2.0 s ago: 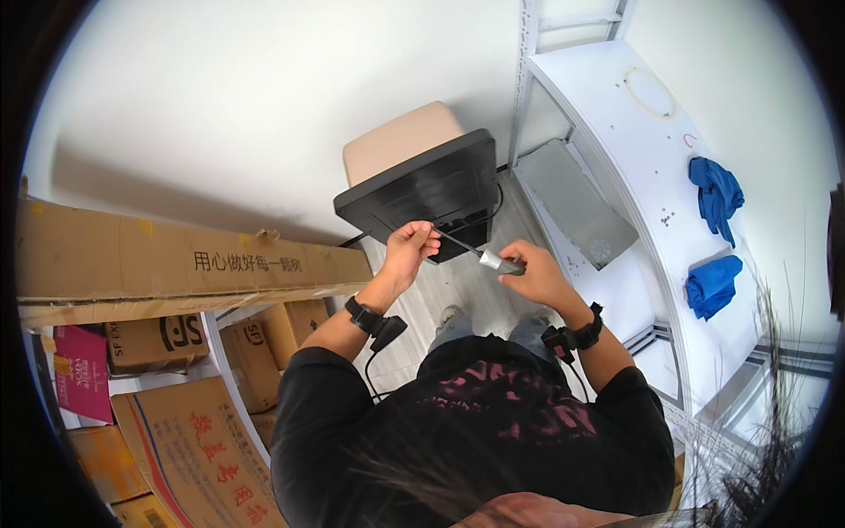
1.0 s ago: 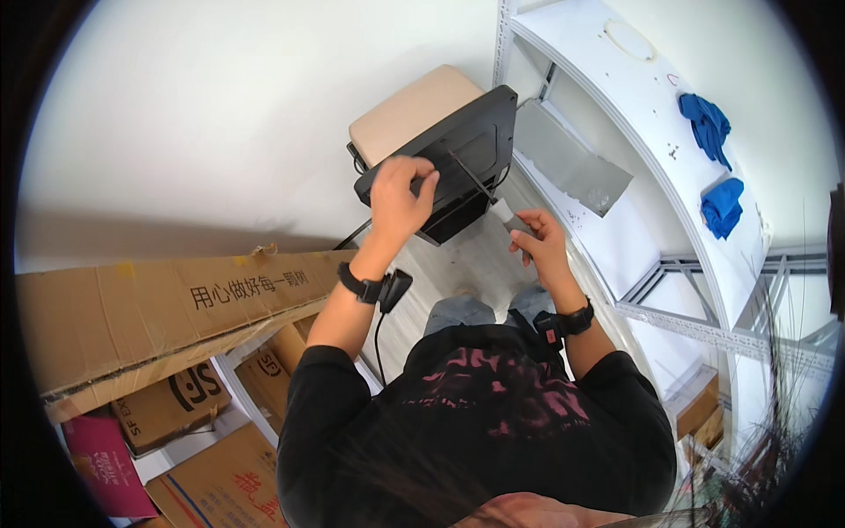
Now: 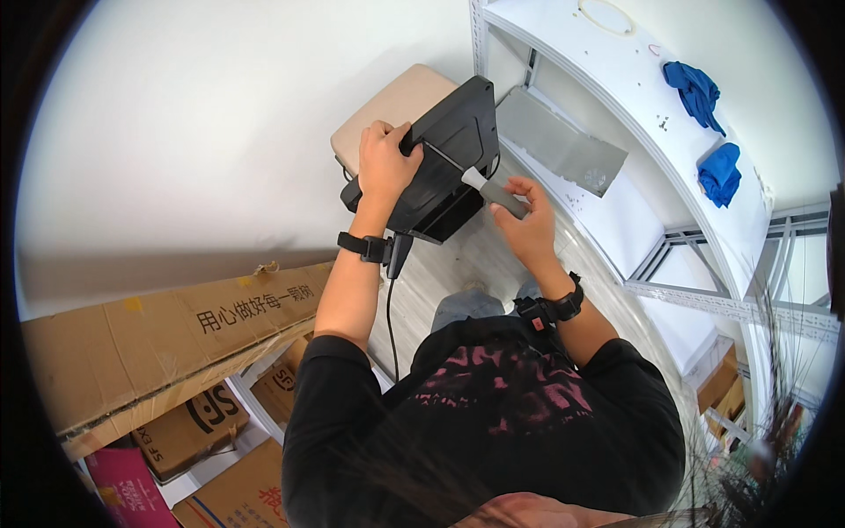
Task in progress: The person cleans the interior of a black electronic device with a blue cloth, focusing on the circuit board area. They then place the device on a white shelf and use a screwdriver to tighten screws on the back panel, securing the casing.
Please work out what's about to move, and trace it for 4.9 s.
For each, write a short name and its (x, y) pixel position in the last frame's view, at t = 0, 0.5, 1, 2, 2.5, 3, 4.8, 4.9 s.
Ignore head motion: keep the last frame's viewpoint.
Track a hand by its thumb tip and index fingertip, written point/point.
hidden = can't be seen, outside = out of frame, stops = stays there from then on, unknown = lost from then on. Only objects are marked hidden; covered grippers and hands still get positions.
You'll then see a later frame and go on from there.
gray-handled screwdriver: (477, 180) (476, 177) (476, 178) (472, 183) (477, 186) (602, 197) (640, 153) (637, 152)
left hand: (417, 146)/(408, 125) (417, 147)/(409, 126) (417, 146)/(408, 126) (418, 146)/(408, 125) (417, 149)/(407, 127) (471, 129)/(468, 108) (586, 101)/(593, 105) (581, 100)/(588, 105)
right hand: (494, 206)/(508, 181) (502, 198)/(522, 181) (502, 202)/(522, 183) (494, 208)/(515, 184) (502, 207)/(511, 194) (628, 223)/(620, 214) (662, 172)/(654, 163) (659, 172)/(651, 162)

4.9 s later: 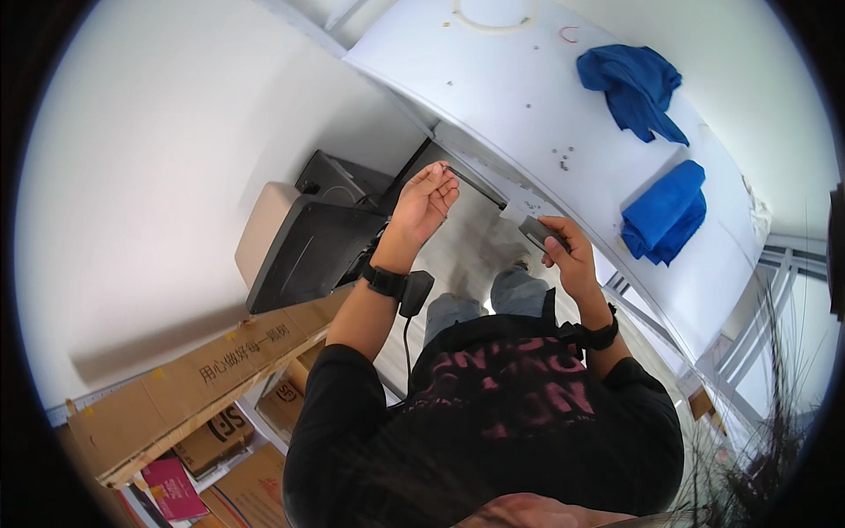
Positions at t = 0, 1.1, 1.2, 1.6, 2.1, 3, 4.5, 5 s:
gray-handled screwdriver: (514, 215) (391, 249) (385, 244) (367, 234) (362, 231) (358, 235) (466, 241) (583, 254)
small screw: (446, 166) (341, 208) (340, 207) hidden hidden hidden hidden hidden
left hand: (432, 164)/(442, 166) (334, 211)/(343, 209) (341, 217)/(349, 213) (314, 203)/(305, 183) (323, 201)/(315, 180) (325, 199)/(318, 178) (324, 195)/(313, 171) (541, 160)/(543, 144)
right hand: (546, 238)/(539, 221) (406, 272)/(413, 256) (399, 266)/(407, 251) (385, 255)/(391, 243) (381, 256)/(401, 233) (380, 259)/(412, 234) (498, 275)/(495, 261) (590, 289)/(589, 275)

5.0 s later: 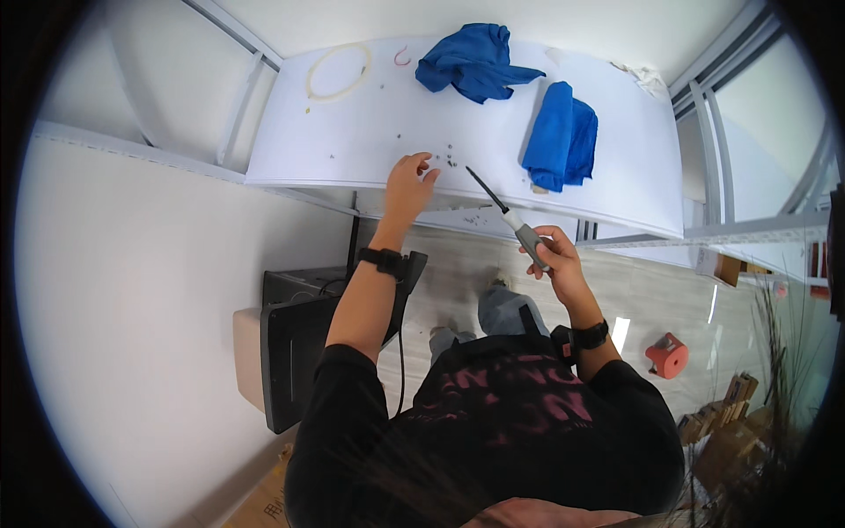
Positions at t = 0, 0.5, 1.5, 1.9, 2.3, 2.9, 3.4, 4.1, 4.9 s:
gray-handled screwdriver: (514, 220) (498, 205) (376, 355) (351, 414) (334, 418) (322, 428) (320, 432) (326, 423) (318, 440)
small screw: hidden (429, 169) (328, 365) (314, 407) (288, 413) hidden hidden hidden hidden
left hand: (434, 172)/(428, 158) (420, 165)/(424, 167) (319, 366)/(326, 363) (307, 408)/(314, 403) (298, 413)/(300, 408) (289, 405)/(270, 402) stops
right hand: (538, 243)/(531, 233) (527, 226)/(518, 209) (401, 350)/(390, 342) (374, 418)/(363, 407) (357, 425)/(349, 413) (348, 439)/(338, 423) (342, 443)/(341, 422) (349, 435)/(351, 411) (343, 453)/(340, 439)

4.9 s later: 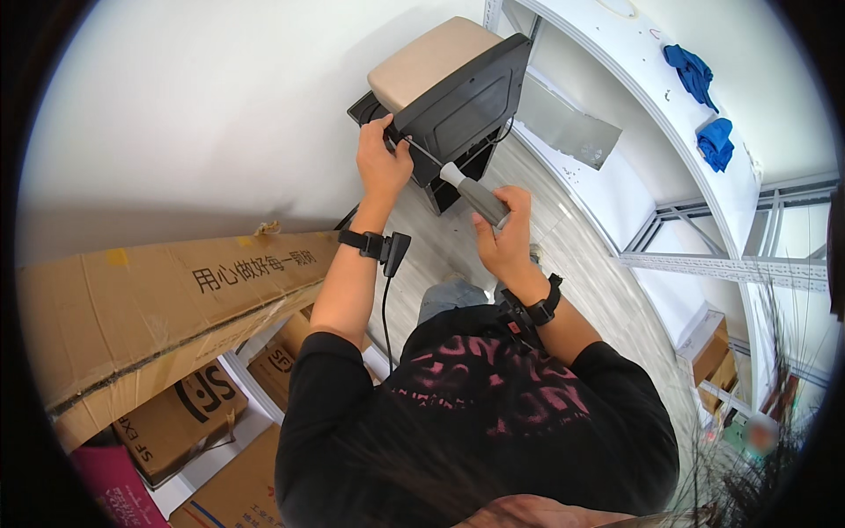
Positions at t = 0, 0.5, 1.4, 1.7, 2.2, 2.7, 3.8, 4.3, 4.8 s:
gray-handled screwdriver: (453, 176) (449, 177) (456, 177) (470, 179) (577, 160) (678, 156) (696, 139) (638, 130) (546, 160)
small screw: hidden hidden hidden hidden hidden hidden (660, 92) (579, 103) (468, 163)
left hand: (402, 139)/(389, 117) (402, 137)/(389, 116) (402, 140)/(391, 118) (403, 140)/(390, 118) (428, 123)/(409, 97) (624, 111)/(624, 107) (660, 84)/(658, 91) (573, 95)/(578, 102) (461, 155)/(466, 161)
right hand: (471, 214)/(498, 187) (463, 219)/(487, 194) (483, 202)/(492, 189) (500, 204)/(504, 190) (602, 191)/(606, 177) (689, 179)/(689, 176) (710, 158)/(710, 156) (656, 149)/(660, 142) (575, 179)/(578, 173)

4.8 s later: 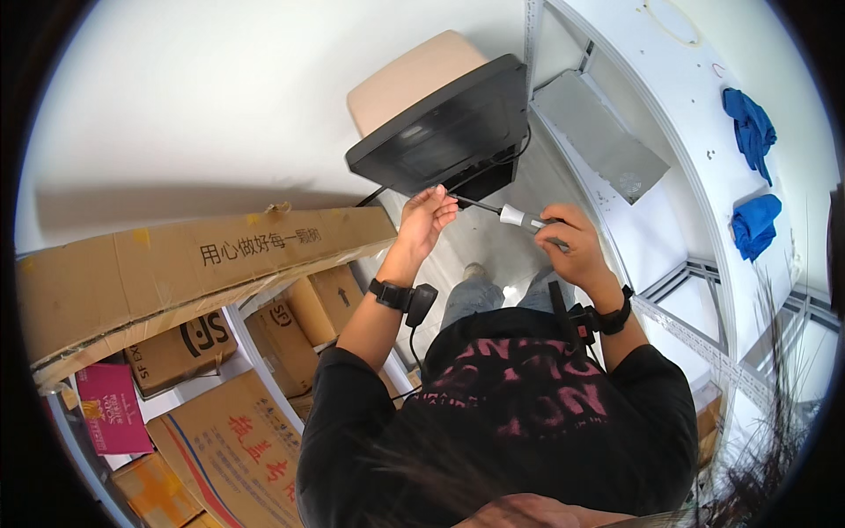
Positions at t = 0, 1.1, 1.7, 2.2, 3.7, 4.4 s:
gray-handled screwdriver: (512, 215) (472, 228) (560, 213) (562, 196) (546, 163) (546, 154)
small screw: (446, 194) (419, 201) (505, 176) (525, 154) (515, 114) hidden
left hand: (440, 185)/(445, 191) (412, 192)/(417, 201) (500, 163)/(504, 177) (519, 148)/(524, 150) (524, 141)/(527, 134) (498, 97)/(500, 97)
right hand: (542, 241)/(544, 238) (499, 255)/(499, 251) (570, 242)/(581, 222) (570, 218)/(575, 204) (554, 191)/(564, 174) (551, 188)/(566, 169)

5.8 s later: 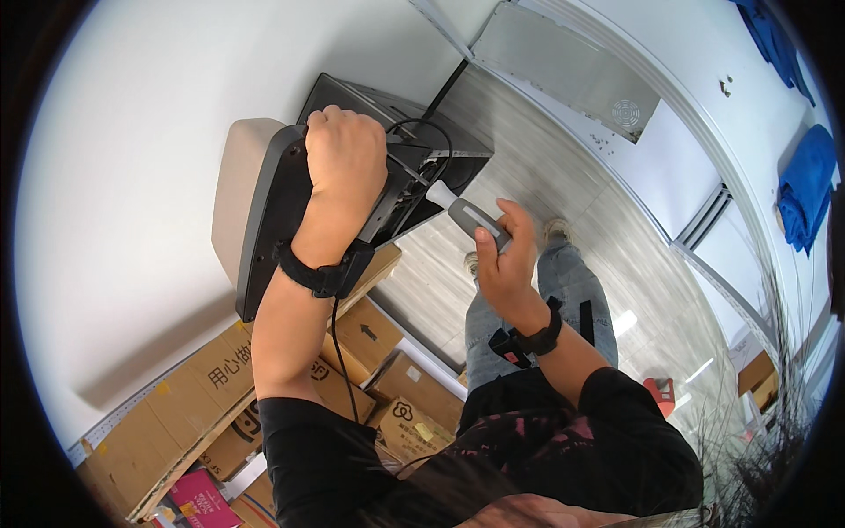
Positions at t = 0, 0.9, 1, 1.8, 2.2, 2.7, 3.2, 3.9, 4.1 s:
gray-handled screwdriver: (441, 195) (439, 194) (439, 193) (485, 186) (611, 180) (729, 217) (723, 230) (637, 203) (601, 205)
small screw: hidden hidden hidden hidden hidden hidden (697, 83) (569, 120) (519, 145)
left hand: (351, 146)/(355, 146) (348, 145)/(354, 145) (348, 145)/(353, 145) (354, 147)/(354, 144) (378, 141)/(371, 126) (678, 100)/(676, 76) (694, 82)/(694, 73) (558, 131)/(564, 121) (512, 148)/(517, 139)
right hand: (472, 238)/(501, 203) (467, 230)/(498, 196) (467, 230)/(494, 198) (538, 217)/(536, 205) (662, 223)/(646, 207) (731, 274)/(728, 255) (728, 285)/(731, 264) (665, 250)/(667, 228) (637, 243)/(635, 225)

